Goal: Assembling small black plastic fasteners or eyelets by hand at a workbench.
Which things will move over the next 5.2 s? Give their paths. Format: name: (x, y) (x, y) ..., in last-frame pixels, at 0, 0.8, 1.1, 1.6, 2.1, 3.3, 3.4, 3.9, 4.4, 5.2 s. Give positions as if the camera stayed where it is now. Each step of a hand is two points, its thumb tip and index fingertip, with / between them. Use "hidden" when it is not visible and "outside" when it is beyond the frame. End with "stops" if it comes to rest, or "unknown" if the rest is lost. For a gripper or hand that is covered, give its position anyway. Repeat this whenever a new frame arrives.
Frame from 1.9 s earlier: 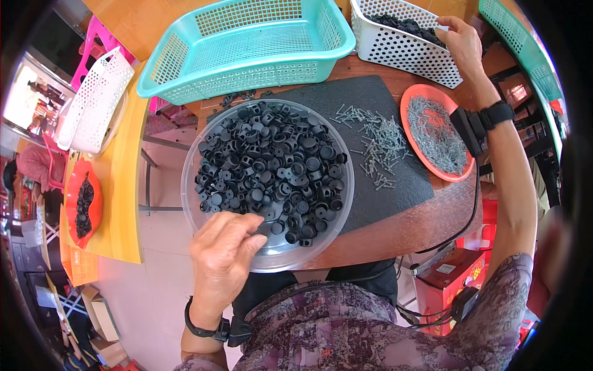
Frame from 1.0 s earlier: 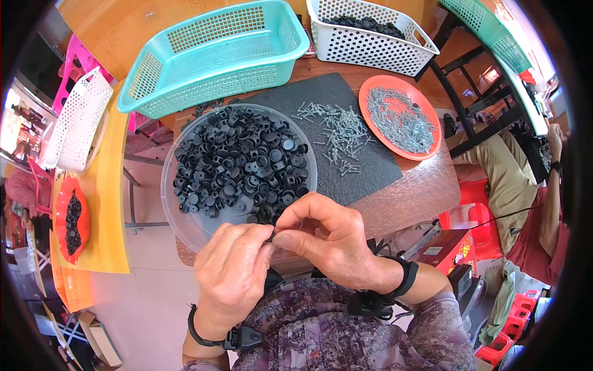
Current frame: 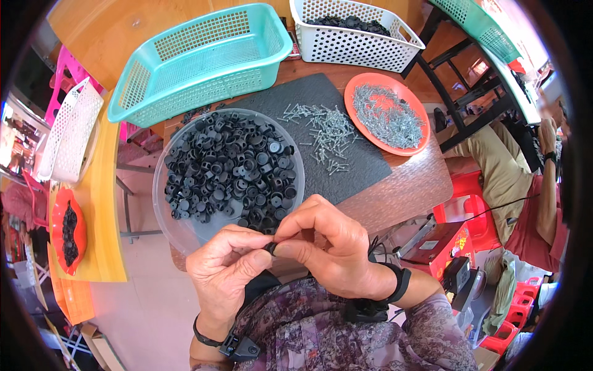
black plastic plunger: (271, 249) (251, 238) (248, 239) (250, 240) (251, 242) (247, 242) (241, 242) (197, 238) (202, 240) (232, 240)
small metal spring: hidden hidden hidden (268, 230) (259, 237) (253, 243) (246, 241) (204, 235) (210, 237) (241, 238)
black plastic fastener housing: hidden hidden hidden hidden hidden hidden hidden hidden (234, 224) (252, 233)
left hand: (270, 256)/(264, 236) (253, 242)/(244, 231) (247, 243)/(239, 232) (245, 246)/(243, 228) (246, 250)/(245, 231) (247, 249)/(238, 232) (239, 247)/(231, 231) (194, 242)/(190, 229) (199, 246)/(197, 233) (228, 250)/(225, 229)
right hand: (279, 249)/(284, 234) (348, 179)/(347, 171) (349, 180)/(343, 175) (276, 237)/(272, 223) (267, 239)/(268, 226) (262, 244)/(261, 235) (253, 244)/(251, 231) (250, 237)/(245, 226) (241, 235)/(241, 223) (262, 242)/(251, 221)

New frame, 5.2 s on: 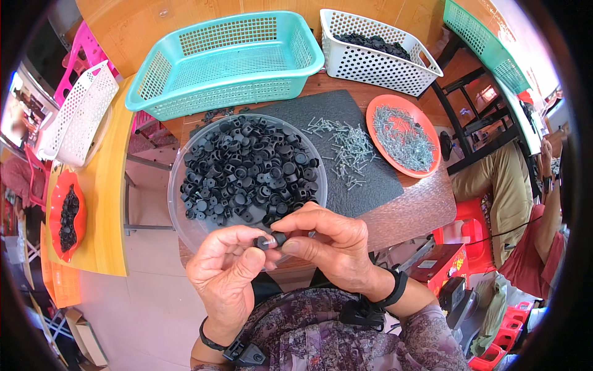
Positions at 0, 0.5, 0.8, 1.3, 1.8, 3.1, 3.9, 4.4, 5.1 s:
black plastic plunger: (261, 243) (268, 250) (270, 250) (284, 246) (287, 244) (296, 242) (300, 245) (304, 246) (305, 247)
small metal spring: (271, 242) (276, 250) (280, 250) (292, 244) hidden hidden hidden hidden hidden
black plastic fastener housing: (279, 238) (282, 242) (290, 238) (299, 237) (296, 239) (299, 242) (302, 246) stops
left hand: (258, 253)/(253, 232) (266, 260)/(258, 239) (269, 257)/(259, 238) (287, 259)/(274, 239) (289, 255)/(276, 239) (304, 254)/(289, 233) (313, 258)/(296, 235) (314, 259)/(296, 239) (313, 261)/(304, 237)
right hand: (287, 248)/(280, 226) (292, 250)/(283, 229) (300, 244)/(292, 224) (306, 243)/(301, 222) (304, 246)/(298, 224) (311, 241)/(305, 230) (310, 247)/(306, 236) (315, 244)/(310, 236) (313, 248)/(310, 238)

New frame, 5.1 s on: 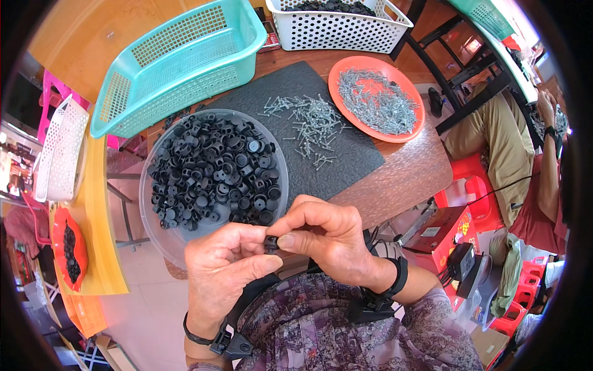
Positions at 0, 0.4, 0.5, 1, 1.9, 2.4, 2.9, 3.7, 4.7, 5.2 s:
black plastic fastener housing: (271, 243) (272, 242) (272, 241) (279, 239) (354, 0) hidden hidden hidden hidden hidden
black plastic plunger: hidden hidden hidden hidden hidden hidden (214, 241) (242, 238) (241, 243) (240, 246)
small metal spring: hidden hidden hidden hidden hidden hidden hidden (313, 174) (249, 239) (215, 239)
left hand: (280, 257)/(267, 232) (284, 254)/(270, 232) (285, 253)/(271, 233) (298, 248)/(265, 237) (191, 231)/(184, 219) (220, 232)/(216, 224) (219, 246)/(215, 230) (233, 245)/(227, 229) (231, 250)/(236, 230) (237, 253)/(234, 233)
right hand: (281, 241)/(274, 233) (282, 240)/(276, 231) (282, 239)/(277, 229) (289, 236)/(285, 228) (355, 1)/outside (336, 75)/(333, 65) (337, 170)/(335, 162) (329, 176)/(330, 172) (270, 238)/(259, 235) (260, 241)/(249, 240)

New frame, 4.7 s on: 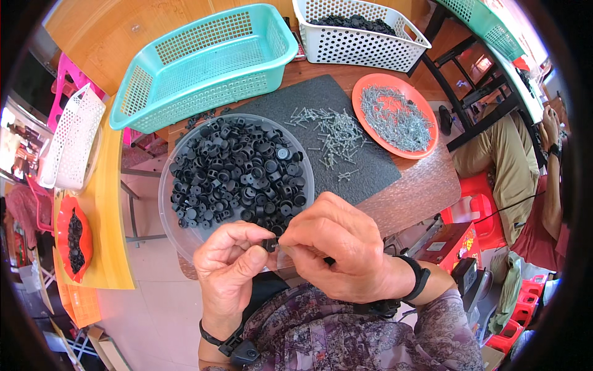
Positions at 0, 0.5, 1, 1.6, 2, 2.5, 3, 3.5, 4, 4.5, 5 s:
black plastic plunger: (270, 245) (267, 248) (205, 241) (201, 243) (216, 242) (223, 247) (238, 248) (256, 246) (267, 248) (268, 245) (274, 243)
small metal spring: (279, 241) (243, 240) (213, 238) (208, 240) (223, 239) (231, 245) (247, 246) (265, 245) (274, 244) hidden hidden
black plastic fastener housing: hidden hidden hidden hidden (235, 231) (244, 238) (256, 245) (276, 241) stops
left hand: (261, 251)/(263, 232) (265, 255)/(261, 236) (202, 247)/(198, 233) (199, 247)/(193, 234) (216, 248)/(207, 233) (217, 253)/(212, 240) (231, 253)/(230, 240) (251, 255)/(244, 240) (273, 257)/(258, 241) (274, 250)/(260, 238) (283, 251)/(264, 229)
right hand: (297, 242)/(291, 238) (287, 244)/(281, 242) (273, 231)/(265, 227) (245, 241)/(237, 232) (243, 236)/(230, 221) (247, 248)/(240, 226) (264, 252)/(252, 230) (286, 248)/(272, 224) (292, 241)/(278, 221) (288, 241)/(277, 220) (290, 242)/(281, 224)

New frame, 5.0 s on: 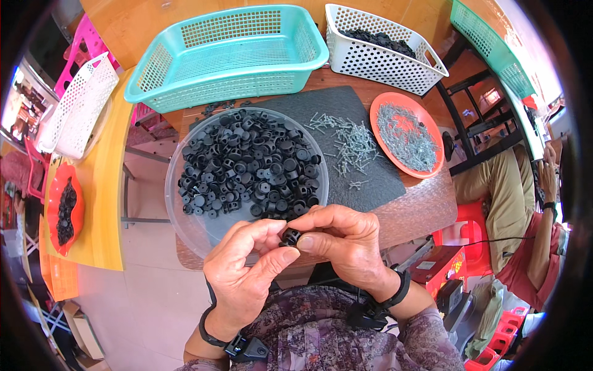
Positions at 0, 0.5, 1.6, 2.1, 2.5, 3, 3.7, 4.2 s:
black plastic plunger: (286, 239) (290, 241) (297, 248) (306, 242) hidden hidden hidden hidden
black plastic fastener housing: (291, 237) (293, 240) (300, 248) (308, 243) hidden hidden hidden hidden
black plastic plunger: hidden hidden hidden hidden hidden hidden (242, 232) (258, 238)
left hand: (295, 248)/(278, 225) (299, 254)/(283, 229) (314, 259)/(288, 240) (320, 254)/(294, 240) (236, 228)/(230, 213) (251, 244)/(250, 234) (244, 239)/(234, 223) (256, 249)/(247, 224)
right hand: (302, 241)/(295, 221) (302, 244)/(300, 230) (307, 252)/(304, 239) (314, 248)/(313, 236) (410, 57)/(406, 55) (393, 84)/(389, 76) (366, 187)/(359, 180) (349, 188)/(347, 179)

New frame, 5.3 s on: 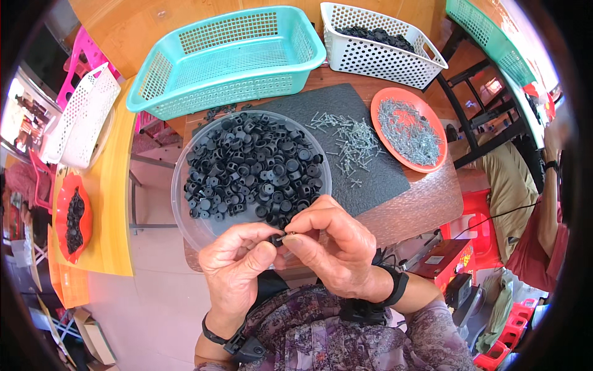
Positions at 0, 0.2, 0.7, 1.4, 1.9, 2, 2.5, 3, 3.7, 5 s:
black plastic plunger: (275, 240) (273, 240) (248, 221) (227, 231) (246, 236) (247, 237) (264, 240) (274, 244) (281, 241) (291, 243)
small metal spring: (286, 236) (283, 238) (257, 222) (235, 229) (254, 235) (254, 235) (271, 239) (281, 241) hidden hidden
black plastic fastener housing: hidden hidden hidden hidden (266, 235) (266, 238) (281, 235) (288, 238) (286, 239) (294, 243)
left hand: (270, 247)/(271, 230) (268, 247)/(269, 231) (248, 226)/(241, 208) (224, 235)/(221, 223) (240, 242)/(236, 228) (240, 244)/(238, 228) (258, 246)/(249, 233) (279, 253)/(259, 237) (290, 253)/(269, 229) (301, 258)/(282, 234)
right hand: (289, 241)/(295, 227) (288, 242)/(294, 230) (267, 229)/(267, 219) (284, 245)/(279, 232) (274, 245)/(269, 227) (277, 246)/(272, 229) (290, 244)/(284, 220) (295, 245)/(287, 222) (296, 244)/(289, 226) (303, 242)/(298, 232)

